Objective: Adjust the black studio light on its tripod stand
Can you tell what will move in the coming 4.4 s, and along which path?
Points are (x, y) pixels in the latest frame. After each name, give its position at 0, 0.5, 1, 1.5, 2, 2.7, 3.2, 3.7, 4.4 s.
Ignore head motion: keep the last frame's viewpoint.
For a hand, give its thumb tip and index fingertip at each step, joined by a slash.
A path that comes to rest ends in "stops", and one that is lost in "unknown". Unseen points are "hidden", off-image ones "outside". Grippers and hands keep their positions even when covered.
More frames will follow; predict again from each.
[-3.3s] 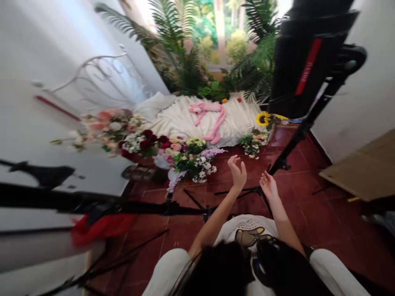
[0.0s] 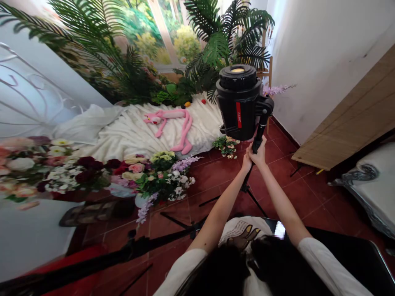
right hand: (249, 146)/(259, 135) (249, 146)/(259, 135) (259, 167)/(256, 165) (261, 169)/(260, 162) (259, 171)/(254, 167) (261, 167)/(256, 161) (276, 164)/(257, 161) (263, 171)/(258, 169) (213, 178)/(211, 180)

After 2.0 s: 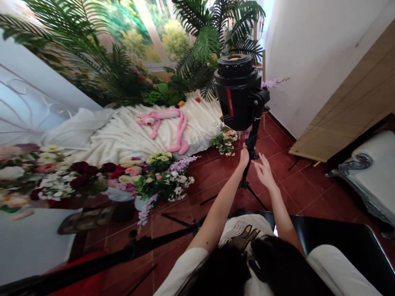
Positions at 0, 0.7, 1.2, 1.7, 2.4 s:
right hand: (256, 165)/(251, 162) (258, 161)/(253, 156) (273, 157)/(254, 156) (260, 165)/(255, 163) (211, 175)/(209, 177)

